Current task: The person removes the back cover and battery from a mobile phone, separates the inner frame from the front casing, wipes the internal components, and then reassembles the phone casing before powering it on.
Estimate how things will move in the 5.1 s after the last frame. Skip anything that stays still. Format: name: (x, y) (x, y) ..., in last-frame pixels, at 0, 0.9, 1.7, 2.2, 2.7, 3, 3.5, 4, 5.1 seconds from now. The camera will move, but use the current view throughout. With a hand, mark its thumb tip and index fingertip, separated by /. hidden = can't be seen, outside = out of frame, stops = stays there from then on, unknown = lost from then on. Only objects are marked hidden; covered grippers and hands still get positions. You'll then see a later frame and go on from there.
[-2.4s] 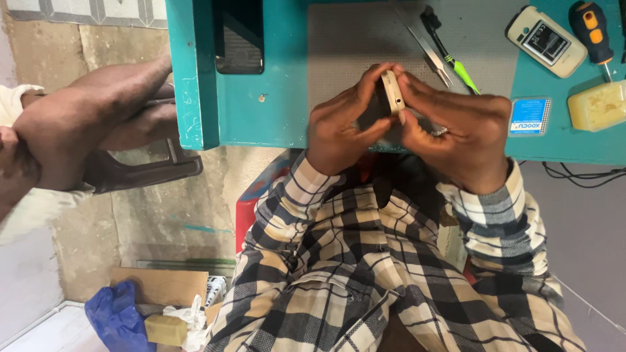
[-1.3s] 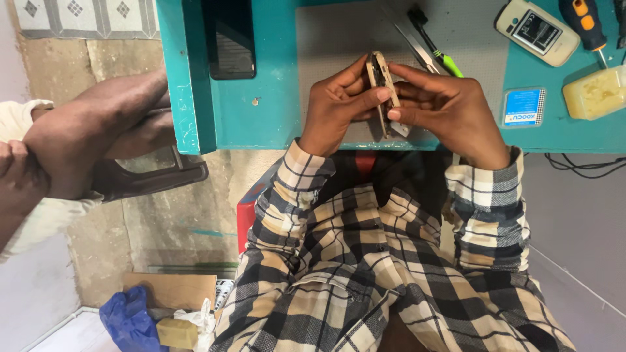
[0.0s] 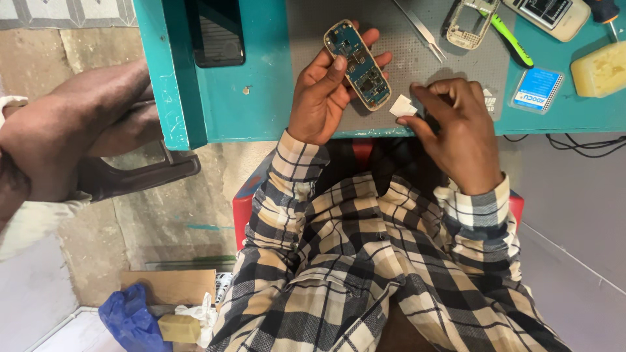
small silver metal shield plate: (403, 108) (416, 74) (417, 64) (414, 72) hidden hidden hidden hidden (458, 57)
left hand: (338, 60)/(355, 24) (341, 66)/(363, 35) (333, 55)/(354, 16) stops
right hand: (399, 123)/(415, 87) (420, 77)/(426, 77) (405, 81)/(420, 65) (397, 84)/(412, 66) (417, 74)/(418, 65) (412, 78)/(416, 67) (408, 88)/(419, 72) (428, 75)/(431, 58) (469, 75)/(476, 33)

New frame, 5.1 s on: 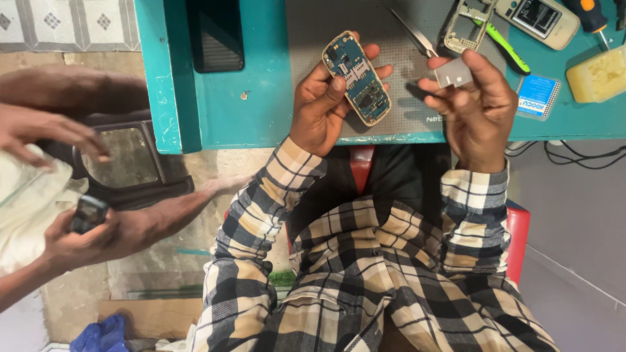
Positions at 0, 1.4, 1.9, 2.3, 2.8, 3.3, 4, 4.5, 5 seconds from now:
small silver metal shield plate: (453, 74) (376, 102) (370, 102) (370, 101) (370, 100) (370, 100) (370, 97) (376, 100) (398, 101)
left hand: (340, 78)/(356, 37) (343, 85)/(356, 48) (341, 84)/(354, 47) (342, 84)/(355, 47) (343, 84)/(356, 47) (343, 82)/(357, 48) (339, 77)/(362, 56) (348, 90)/(360, 55) (349, 91)/(360, 49)
right hand: (464, 91)/(469, 53) (369, 120)/(388, 92) (368, 123)/(378, 97) (370, 121)/(378, 98) (370, 119)/(382, 87) (367, 117)/(384, 76) (367, 116)/(385, 82) (366, 114)/(388, 84) (384, 113)/(401, 88)

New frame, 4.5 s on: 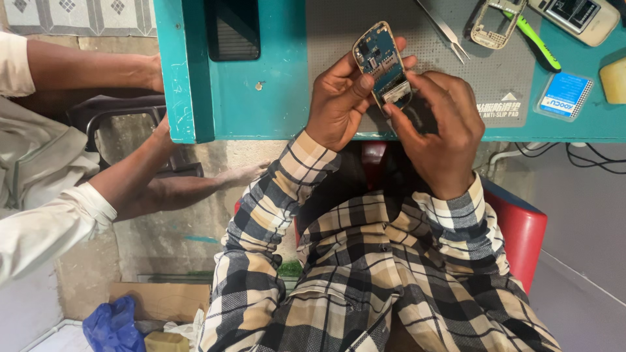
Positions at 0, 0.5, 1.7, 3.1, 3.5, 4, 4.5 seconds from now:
phone front casing with blue circuit board: (381, 68) (381, 68) (398, 64) (397, 65) stops
small silver metal shield plate: (396, 92) (420, 94) (438, 87) (414, 76) (415, 76) (413, 79) (410, 81)
left hand: (368, 80)/(382, 44) (369, 81)/(381, 37) (372, 71)/(394, 56) (386, 78)/(392, 59) (386, 78)/(391, 61) (392, 85)/(397, 56) (392, 83)/(392, 62)
right hand: (385, 107)/(411, 75) (403, 105)/(424, 80) (426, 101)/(444, 73) (406, 98)/(418, 69) (409, 97)/(421, 72) (412, 92)/(421, 76) (405, 102)/(419, 76)

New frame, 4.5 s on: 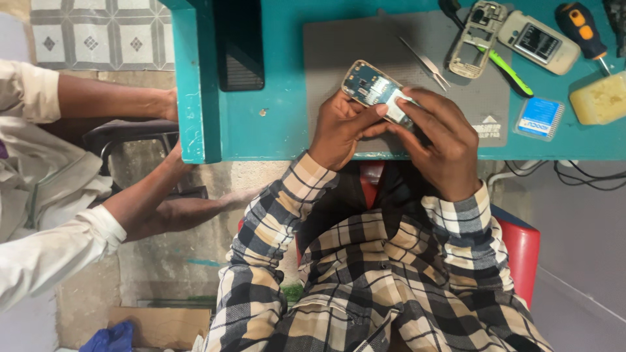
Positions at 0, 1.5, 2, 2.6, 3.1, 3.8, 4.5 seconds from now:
right hand: (392, 125)/(402, 101) (399, 125)/(411, 97) (405, 124)/(415, 96) (404, 121)/(413, 95) (405, 122)/(415, 98) (416, 109)/(416, 95) (398, 116)/(414, 89)

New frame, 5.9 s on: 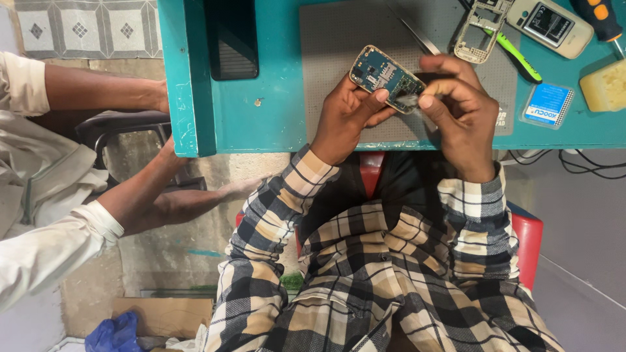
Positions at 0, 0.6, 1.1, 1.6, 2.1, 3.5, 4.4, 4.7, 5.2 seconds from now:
left hand: (383, 92)/(386, 76) (383, 90)/(385, 75) (384, 92)/(388, 79) (385, 94)/(387, 78) (387, 95)/(389, 79) (393, 109)/(388, 76) stops
right hand: (420, 97)/(423, 101) (419, 96)/(426, 81) (411, 99)/(412, 84) (412, 93)/(415, 80) (411, 92)/(414, 79) (415, 98)/(423, 89) (421, 100)/(448, 74) (417, 102)/(480, 67) (412, 109)/(436, 85)

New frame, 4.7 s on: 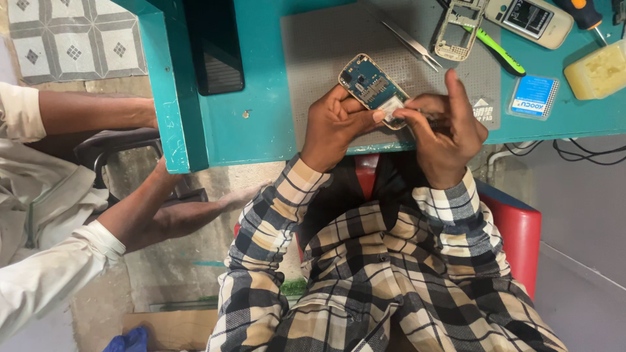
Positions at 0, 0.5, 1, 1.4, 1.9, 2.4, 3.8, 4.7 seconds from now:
phone front casing with blue circuit board: (376, 91) (378, 91) (375, 91) (377, 90) (377, 91) (374, 88) (366, 83) (364, 86)
small silver metal shield plate: (390, 110) (391, 106) (389, 103) (388, 101) (389, 108) (390, 100) (428, 86) (389, 93)
left hand: (379, 114)/(376, 85) (379, 113)/(374, 88) (376, 110)/(372, 86) (378, 110)/(374, 86) (378, 112)/(377, 91) (377, 109)/(375, 91) (367, 98)/(358, 80) (364, 103)/(358, 80)
right hand: (399, 107)/(453, 69) (394, 114)/(414, 89) (386, 110)/(405, 96) (388, 106)/(404, 93) (393, 111)/(406, 102) (383, 114)/(404, 90) (412, 103)/(440, 68) (387, 112)/(394, 82)

